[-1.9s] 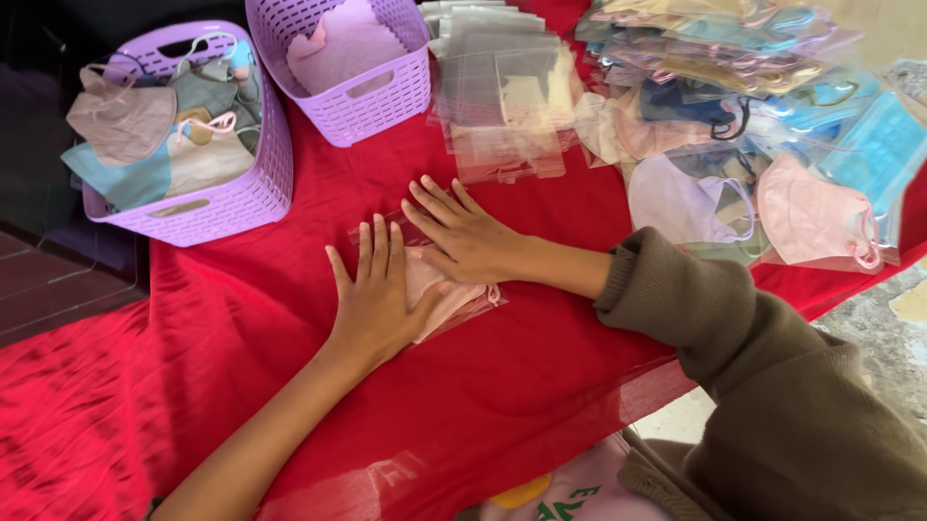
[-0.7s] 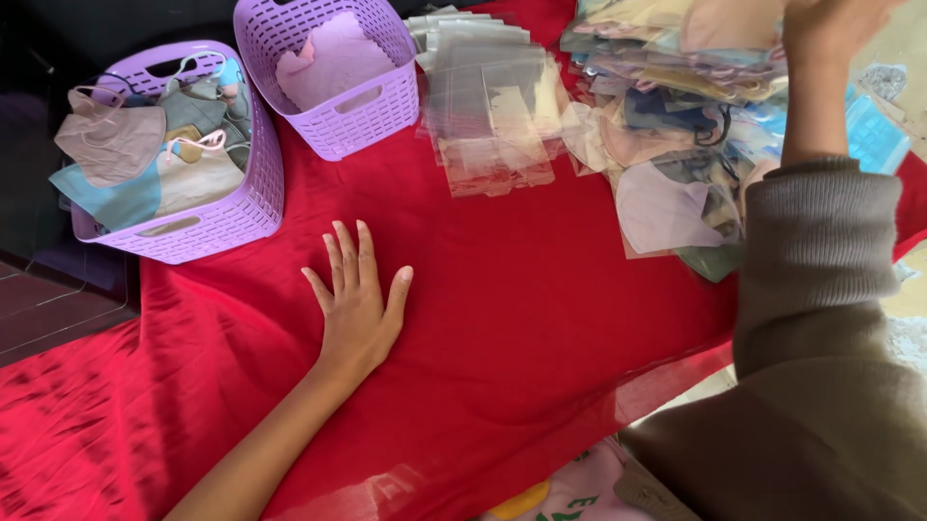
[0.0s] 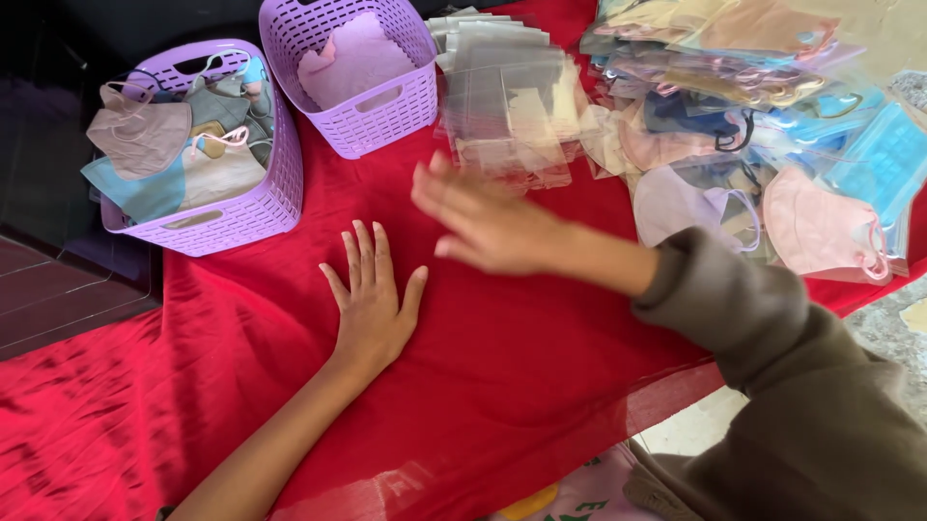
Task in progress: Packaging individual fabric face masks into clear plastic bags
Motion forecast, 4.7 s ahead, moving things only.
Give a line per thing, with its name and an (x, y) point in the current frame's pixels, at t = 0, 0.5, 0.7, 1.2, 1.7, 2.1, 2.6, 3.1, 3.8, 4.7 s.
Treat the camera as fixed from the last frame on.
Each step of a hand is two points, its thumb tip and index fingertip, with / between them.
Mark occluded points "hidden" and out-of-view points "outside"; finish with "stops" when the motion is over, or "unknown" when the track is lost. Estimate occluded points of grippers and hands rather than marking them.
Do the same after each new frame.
pale mauve face mask: (141, 136) (141, 136) (142, 120) (159, 113) (423, 186) (457, 269) stops
clear plastic bag: hidden hidden hidden hidden hidden (503, 125) (489, 140) (496, 135) (482, 142) (509, 205)
left hand: (421, 269)/(379, 226) (196, 152)/(196, 153) (166, 152)/(160, 150) (135, 148)/(115, 137) (368, 159)/(389, 150) (422, 209)/(424, 192) (433, 194)/(442, 167) (485, 180)/(490, 159) (432, 151)/(437, 155) (496, 205)/(454, 157)
right hand: (439, 246)/(413, 185) (438, 278)/(411, 233) (439, 278)/(411, 235) (444, 261)/(418, 224) (501, 206)/(493, 179) (510, 167)/(511, 165) (502, 203)/(502, 201) (544, 189)/(514, 120) (547, 187)/(552, 138) (516, 207)/(486, 189)

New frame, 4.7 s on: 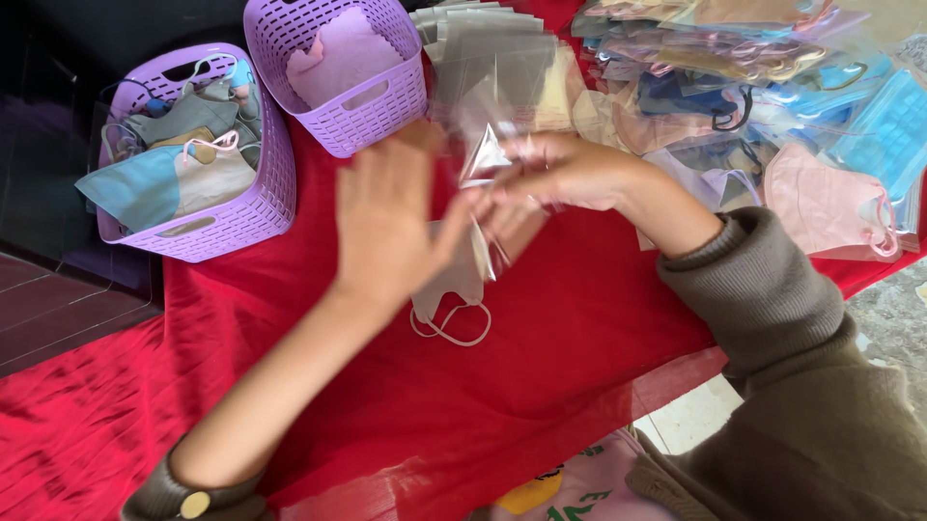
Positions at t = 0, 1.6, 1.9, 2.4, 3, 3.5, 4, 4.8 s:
pale mauve face mask: (452, 275) (541, 150) (556, 109) (500, 93) (495, 109) (493, 188) (486, 220) (467, 248)
clear plastic bag: (495, 195) (447, 257) (448, 249) (447, 247) (467, 253) (479, 266) (478, 266) (477, 258)
left hand: (480, 197)/(436, 150) (416, 215)/(441, 211) (430, 226)/(442, 209) (432, 234)/(443, 212) (440, 241)/(451, 205) (458, 247)/(468, 211) (457, 242)/(468, 217) (454, 233)/(458, 229)
right hand: (502, 198)/(472, 180) (555, 109)/(529, 124) (558, 79)/(548, 83) (500, 53)/(467, 33) (492, 72)/(444, 66) (478, 179)/(411, 153) (444, 204)/(423, 212) (466, 194)/(428, 173)

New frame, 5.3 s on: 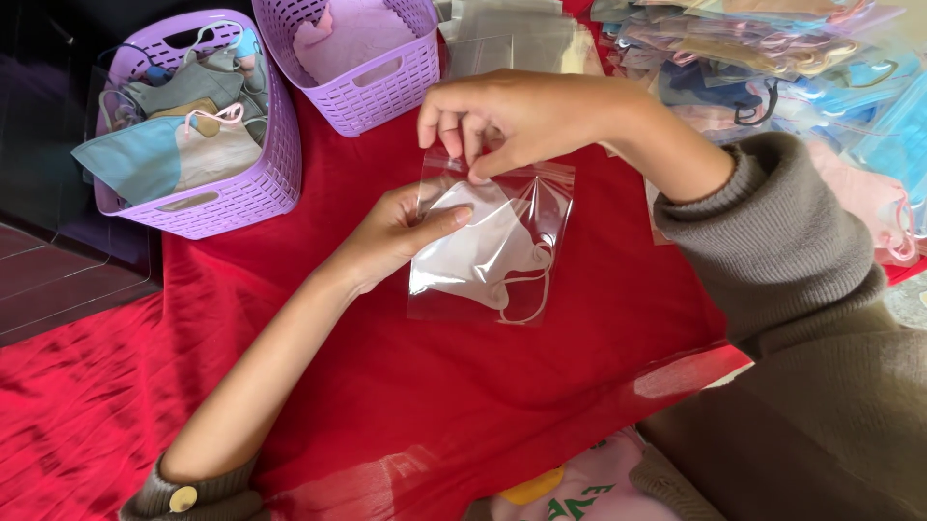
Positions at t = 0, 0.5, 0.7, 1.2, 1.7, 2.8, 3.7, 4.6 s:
pale mauve face mask: (475, 243) (474, 240) (467, 229) (468, 248) (465, 259) (461, 251) (441, 232) hidden
clear plastic bag: (487, 242) (487, 242) (482, 233) (484, 238) (481, 241) (471, 237) (433, 212) hidden
left hand: (468, 215)/(482, 204) (465, 211)/(474, 210) (460, 212)/(465, 198) (467, 210)/(463, 209) (462, 210)/(471, 188) (458, 196)/(473, 172) (444, 239)/(416, 193) (434, 235)/(412, 172)
right hand: (475, 178)/(432, 149) (471, 171)/(418, 149) (470, 162)/(426, 135) (460, 189)/(427, 174) (448, 184)/(425, 173) (435, 177)/(406, 156) (445, 235)/(434, 183) outside

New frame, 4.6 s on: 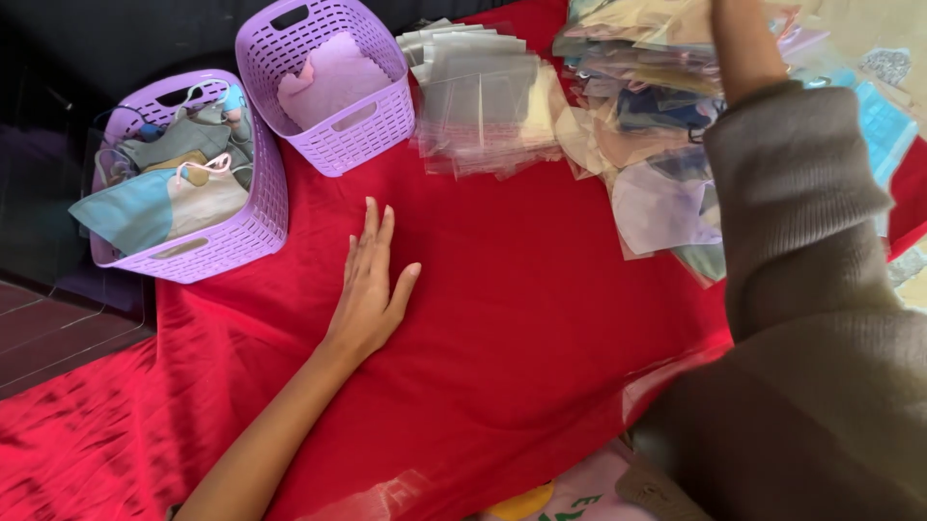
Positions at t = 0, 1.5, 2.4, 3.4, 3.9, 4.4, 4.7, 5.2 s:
white face mask: (207, 201) (207, 201) (196, 193) (446, 320) stops
clear plastic bag: hidden hidden hidden (478, 130) (465, 125) (465, 150) (464, 208) (458, 216)
left hand: (416, 264)/(391, 207) (201, 208)/(164, 199) (183, 191)/(160, 178) (440, 257)/(443, 232) (469, 208)/(468, 179) (421, 167)/(393, 127) (414, 218)/(411, 219) (402, 215)/(402, 223)
right hand: (541, 29)/(526, 18) (424, 278)/(399, 239) (484, 176)/(481, 123) (494, 165)/(492, 156) (493, 135)/(485, 125) (486, 120)/(486, 120) (485, 134)/(462, 127) (478, 187)/(452, 142)

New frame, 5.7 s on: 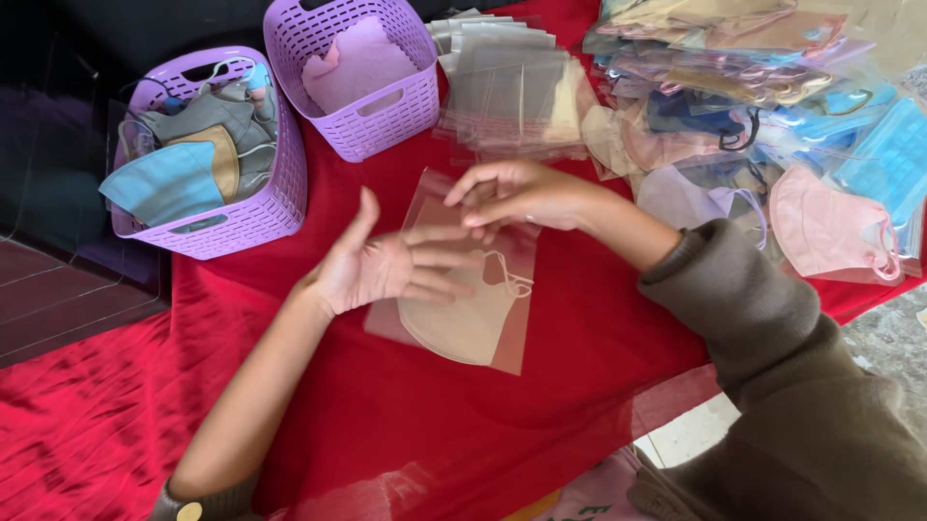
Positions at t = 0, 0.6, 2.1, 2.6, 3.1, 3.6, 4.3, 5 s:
white face mask: (461, 316) (461, 316) (491, 132) (477, 126) (462, 163) (464, 195) (471, 239) (464, 277)
clear plastic bag: (458, 275) (410, 294) (422, 259) (457, 268) (456, 271) (458, 278) (460, 278) (467, 277)
left hand: (358, 192)/(472, 234) (416, 259)/(430, 258) (410, 222)/(422, 221) (444, 245)/(455, 227) (439, 239)/(447, 228) (440, 241)/(453, 219) (450, 248)/(456, 237) (458, 235)/(459, 230)
right hand: (474, 218)/(450, 203) (470, 265)/(460, 254) (519, 131)/(527, 101) (489, 144)/(501, 92) (479, 175)/(505, 126) (475, 183)/(482, 123) (479, 192)/(466, 166) (455, 215)/(451, 203)

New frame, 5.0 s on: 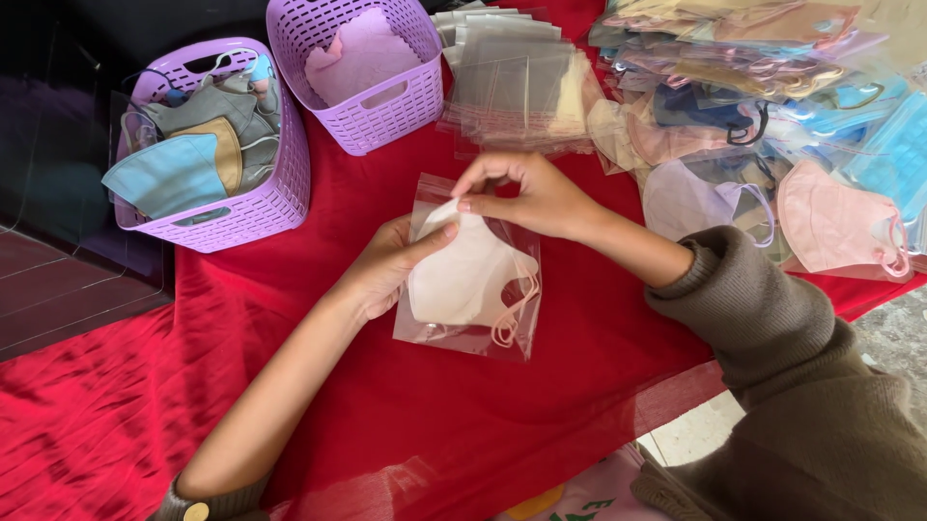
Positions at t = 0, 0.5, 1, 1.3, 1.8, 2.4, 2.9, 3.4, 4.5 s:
white face mask: (466, 271) (466, 277) (451, 260) (456, 240) (456, 240) (610, 6) hidden hidden hidden
clear plastic bag: (469, 271) (472, 264) (456, 242) (461, 234) (459, 222) (618, 9) hidden hidden hidden
light blue face mask: (167, 174) (167, 174) (167, 174) (167, 174) (167, 174) (167, 174) (167, 174) (167, 174) (206, 33)
left hand: (460, 228)/(461, 224) (460, 218)/(460, 217) (434, 204)/(433, 197) (422, 214)/(394, 169) (463, 250)/(432, 203) (446, 239)/(406, 182) (447, 240)/(408, 186) (447, 236)/(403, 182) (167, 40)/(138, 30)
right hand: (457, 208)/(453, 195) (458, 225)/(446, 212) (462, 222)/(450, 197) (456, 220)/(434, 168) (466, 212)/(491, 188) outside outside (459, 236)/(438, 173) (527, 148)/(513, 109)

